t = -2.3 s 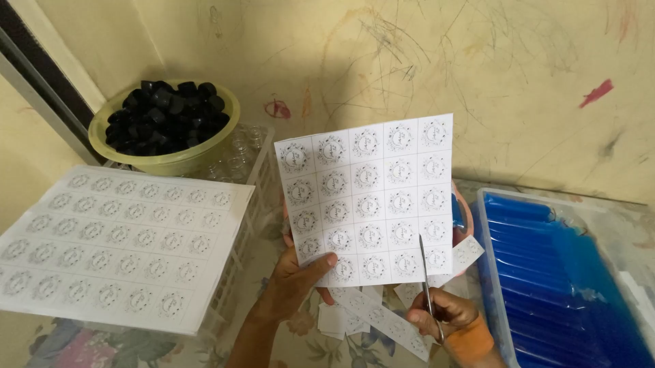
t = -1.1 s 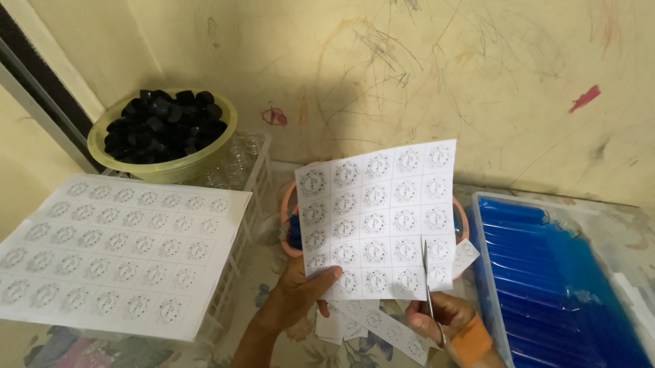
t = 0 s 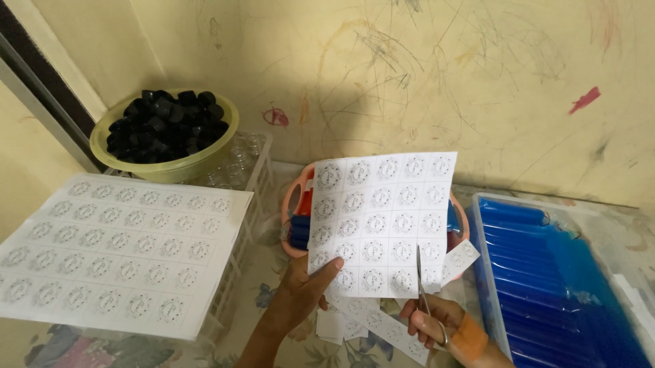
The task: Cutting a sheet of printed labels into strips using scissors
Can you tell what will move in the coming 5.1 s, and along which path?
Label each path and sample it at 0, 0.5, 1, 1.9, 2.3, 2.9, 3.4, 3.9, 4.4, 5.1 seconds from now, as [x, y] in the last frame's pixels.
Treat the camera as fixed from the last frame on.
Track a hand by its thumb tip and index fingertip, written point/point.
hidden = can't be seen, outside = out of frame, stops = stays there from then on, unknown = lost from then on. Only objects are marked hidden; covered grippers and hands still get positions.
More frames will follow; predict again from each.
left hand: [340, 261]/[342, 246] [342, 265]/[320, 232] [341, 265]/[330, 240] [347, 273]/[333, 239] [346, 280]/[332, 261] [339, 290]/[342, 276] [344, 275]/[327, 248] [343, 277]/[332, 255] [343, 278]/[327, 257] [342, 297]/[337, 269]
right hand: [413, 314]/[405, 318] [412, 322]/[411, 323] [415, 323]/[409, 317] [418, 322]/[411, 326] [421, 320]/[408, 296] [420, 319]/[408, 307] [420, 321]/[414, 313] [420, 320]/[417, 317] [417, 319]/[411, 310] [412, 320]/[410, 309]

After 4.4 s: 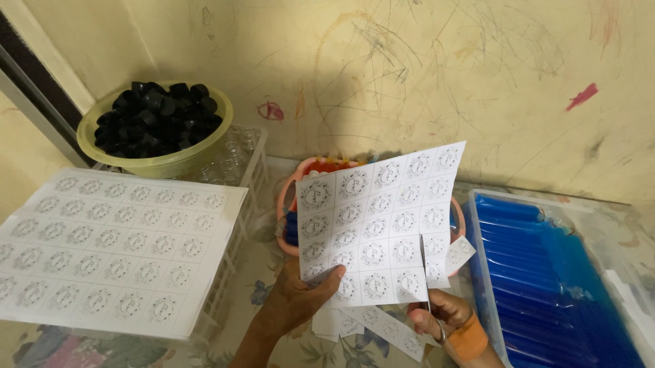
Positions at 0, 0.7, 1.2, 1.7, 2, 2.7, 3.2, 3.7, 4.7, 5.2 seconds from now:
printed label sheet: [377, 227] [375, 228] [353, 212] [374, 226] [387, 238] [386, 236] stops
metal scissors: [427, 291] [425, 292] [437, 304] [438, 306] [442, 300] [440, 297] [438, 295] stops
left hand: [339, 274]/[323, 253] [338, 293]/[333, 265] [324, 256]/[306, 244] [337, 269]/[322, 247] [351, 278]/[348, 266] [351, 279]/[347, 262] [350, 278]/[346, 261] [349, 279]/[335, 260] [349, 278]/[344, 259] [349, 278]/[342, 256]
right hand: [413, 315]/[408, 306] [408, 316]/[406, 305] [431, 327]/[434, 344] [438, 332]/[433, 342] [433, 319]/[410, 299] [429, 317]/[415, 303] [427, 317]/[416, 298] [424, 317]/[415, 293] [424, 316]/[414, 307] [421, 314]/[411, 303]

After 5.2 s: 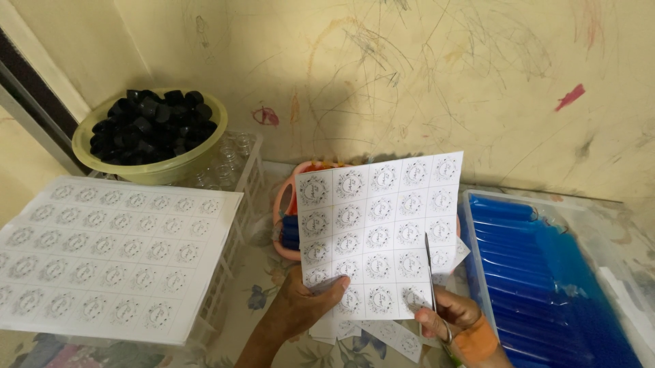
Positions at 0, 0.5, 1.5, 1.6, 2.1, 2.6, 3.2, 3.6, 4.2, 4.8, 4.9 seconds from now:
printed label sheet: [378, 236] [387, 245] [385, 247] [385, 247] [385, 247] [384, 246] [383, 246] [389, 253] [394, 256] stops
metal scissors: [432, 292] [440, 293] [439, 292] [439, 292] [439, 292] [438, 290] [437, 290] [441, 297] [446, 298] stops
left hand: [345, 281]/[338, 260] [351, 288]/[347, 266] [350, 290]/[333, 265] [349, 291]/[330, 268] [350, 291]/[338, 269] [350, 290]/[341, 267] [349, 290]/[342, 268] [353, 290]/[345, 264] [354, 295]/[346, 265] [355, 296]/[347, 270] [356, 297]/[351, 269]
right hand: [418, 316]/[408, 305] [423, 314]/[414, 284] [423, 316]/[418, 283] [423, 316]/[418, 282] [423, 315]/[419, 283] [421, 313]/[416, 285] [419, 316]/[413, 290] [425, 318]/[413, 282] [430, 317]/[415, 283] [430, 314]/[421, 279] [430, 312]/[422, 280]

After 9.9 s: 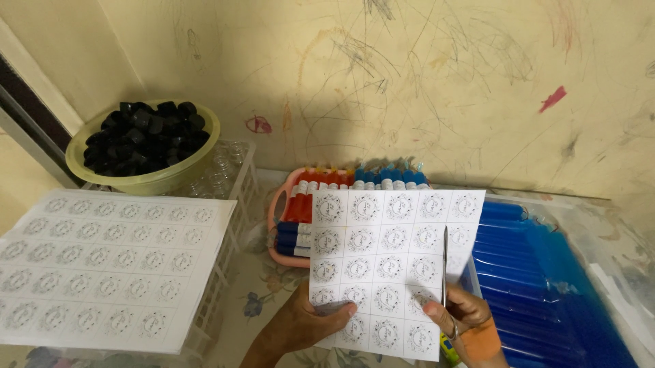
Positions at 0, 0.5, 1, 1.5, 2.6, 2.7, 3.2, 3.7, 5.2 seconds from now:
printed label sheet: [390, 268] [396, 277] [396, 277] [395, 276] [399, 284] [399, 284] [398, 283] [396, 282] [400, 290]
metal scissors: [444, 286] [453, 288] [454, 286] [453, 285] [464, 283] [463, 283] [463, 281] [463, 280] [472, 281]
left hand: [354, 307]/[342, 272] [360, 315]/[345, 284] [360, 314]/[339, 284] [359, 315]/[340, 282] [365, 321]/[354, 293] [366, 321]/[364, 295] [366, 322]/[354, 291] [365, 321]/[359, 290] [370, 328]/[360, 290]
right hand: [425, 308]/[426, 280] [437, 309]/[435, 279] [437, 307]/[436, 277] [434, 306]/[437, 276] [446, 296]/[442, 273] [446, 297]/[445, 272] [445, 298]/[447, 274] [443, 298]/[445, 274] [451, 298]/[453, 271]

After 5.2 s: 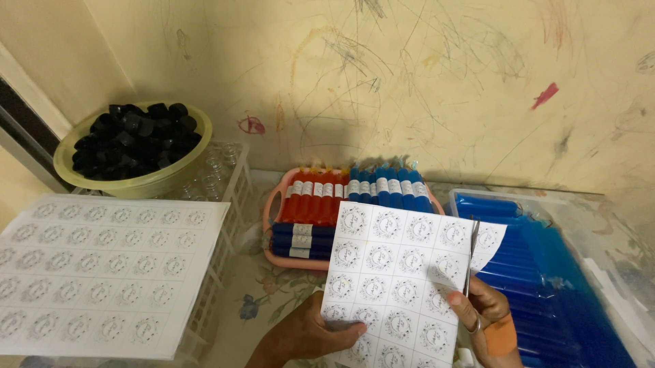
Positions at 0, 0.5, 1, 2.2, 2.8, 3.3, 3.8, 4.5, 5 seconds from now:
printed label sheet: [396, 289] [396, 289] [394, 288] [395, 293] [393, 294] [353, 242] [331, 194] [346, 213] [347, 212]
metal scissors: [468, 278] [467, 277] [466, 274] [472, 275] [471, 271] [456, 274] [412, 308] [408, 314] [406, 313]
left hand: [366, 328]/[356, 290] [365, 328]/[360, 289] [365, 328]/[356, 290] [367, 331]/[359, 291] [364, 331]/[357, 292] [341, 283]/[324, 263] [316, 236]/[268, 196] [335, 261]/[331, 241] [337, 261]/[324, 243]
right hand: [447, 296]/[448, 268] [447, 294]/[448, 267] [446, 293]/[451, 268] [453, 290]/[447, 267] [445, 288]/[447, 266] [437, 290]/[430, 291] [400, 326]/[398, 335] [408, 343]/[392, 337] [407, 343]/[389, 337]

